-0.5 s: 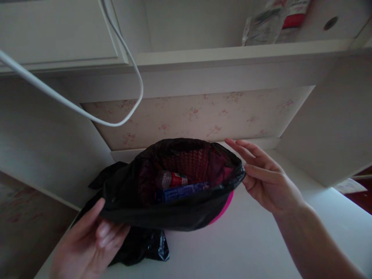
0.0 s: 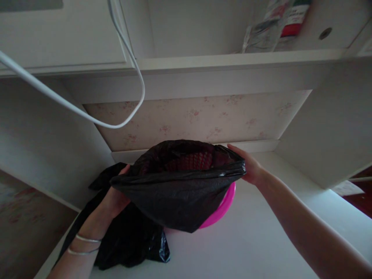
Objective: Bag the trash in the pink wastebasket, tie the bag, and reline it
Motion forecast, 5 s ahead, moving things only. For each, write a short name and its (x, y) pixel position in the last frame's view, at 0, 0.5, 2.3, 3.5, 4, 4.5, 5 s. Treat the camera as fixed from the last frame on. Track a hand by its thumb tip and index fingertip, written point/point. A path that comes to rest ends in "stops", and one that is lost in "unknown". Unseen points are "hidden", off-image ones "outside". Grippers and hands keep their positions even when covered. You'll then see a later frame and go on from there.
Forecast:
black trash bag with trash: (180, 186) (177, 183) (177, 192) (180, 187) (181, 181) (182, 178) (176, 193)
pink wastebasket: (192, 191) (192, 191) (192, 191) (192, 191) (186, 189) (188, 189) (183, 188)
right hand: (224, 147)/(222, 153) (214, 145)/(213, 138) (227, 169)/(229, 152) (177, 205)/(168, 179) (180, 158)/(180, 160) (188, 154)/(179, 156) (186, 190)/(180, 195)

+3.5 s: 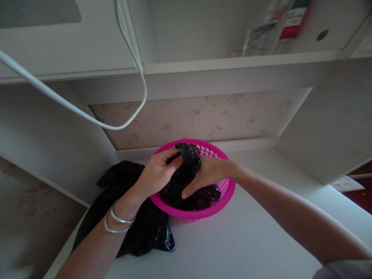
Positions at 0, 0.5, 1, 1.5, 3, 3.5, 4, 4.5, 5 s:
black trash bag with trash: (185, 182) (186, 177) (186, 174) (181, 188) hidden hidden (225, 230) (200, 213) (192, 215)
pink wastebasket: (192, 182) (191, 183) (193, 184) (189, 182) (180, 190) (185, 167) (189, 145) stops
left hand: (186, 156)/(191, 157) (156, 162)/(152, 158) (157, 166)/(155, 157) (157, 166)/(157, 159) (160, 163)/(159, 154) unknown
right hand: (183, 198)/(173, 175) (184, 156)/(184, 158) (192, 151)/(184, 154) (190, 185)/(185, 190) unknown

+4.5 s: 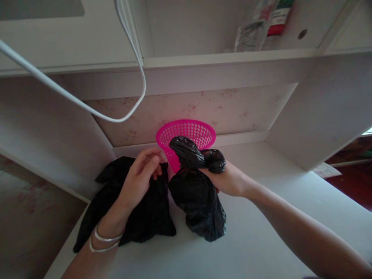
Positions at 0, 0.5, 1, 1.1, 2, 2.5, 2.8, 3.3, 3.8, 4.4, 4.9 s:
black trash bag with trash: (198, 194) (190, 195) (188, 187) (188, 185) (191, 174) (188, 182) (190, 181) (194, 184) (194, 183) (187, 201) (197, 219)
left hand: (158, 155)/(160, 152) (155, 150)/(155, 150) (115, 146)/(114, 151) (110, 146)/(111, 150) (91, 147)/(95, 143) (103, 154)/(102, 156) (96, 151)/(95, 156) (122, 169)/(126, 160) (125, 194)/(135, 169) (149, 171)/(157, 174) (190, 189)/(184, 183)
right hand: (192, 165)/(193, 172) (202, 166)/(211, 174) (265, 133)/(258, 142) (271, 127)/(260, 136) (298, 129)/(273, 127) (260, 147)/(258, 148) (281, 133)/(274, 142) (254, 171)/(246, 162) (275, 196)/(236, 162) (216, 177)/(211, 189) (216, 204)/(192, 189)

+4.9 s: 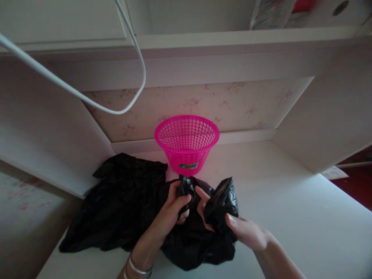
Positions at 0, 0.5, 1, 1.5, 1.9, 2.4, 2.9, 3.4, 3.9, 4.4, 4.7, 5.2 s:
black trash bag with trash: (198, 229) (194, 223) (194, 224) (196, 222) (195, 226) (192, 219) (194, 219) (198, 222) (198, 220) (201, 230) (200, 237) (209, 239)
left hand: (190, 193)/(184, 185) (189, 198)/(191, 200) (196, 215)/(204, 206) (198, 211)/(204, 217) (186, 199)/(191, 201) (198, 223)/(206, 220) (183, 225)/(206, 216) (186, 230)/(204, 220) (195, 252)/(200, 249) (192, 214)/(195, 211) (206, 193)/(207, 196) (227, 189)/(224, 192)
right hand: (220, 216)/(192, 193) (202, 216)/(202, 211) (200, 206)/(201, 190) (202, 184)/(198, 187) (217, 234)/(199, 233) (199, 214)/(196, 212) (208, 217)/(198, 193) (202, 202)/(203, 199) (211, 168)/(214, 168) (202, 190)/(202, 184) (214, 187)/(210, 179) (206, 206)/(203, 210)

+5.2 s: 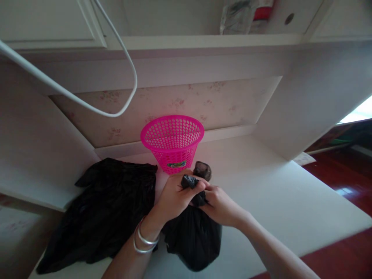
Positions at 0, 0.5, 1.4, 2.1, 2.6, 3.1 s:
black trash bag with trash: (195, 230) (236, 172) (235, 154) (238, 149) (236, 148) (233, 145)
left hand: (207, 181)/(207, 185) (179, 206)/(181, 211) (173, 219)/(175, 228) stops
right hand: (193, 201)/(191, 205) (235, 152)/(234, 156) (230, 142)/(234, 143) (238, 133)/(241, 133) (233, 133)/(236, 133) (233, 160)/(232, 160)

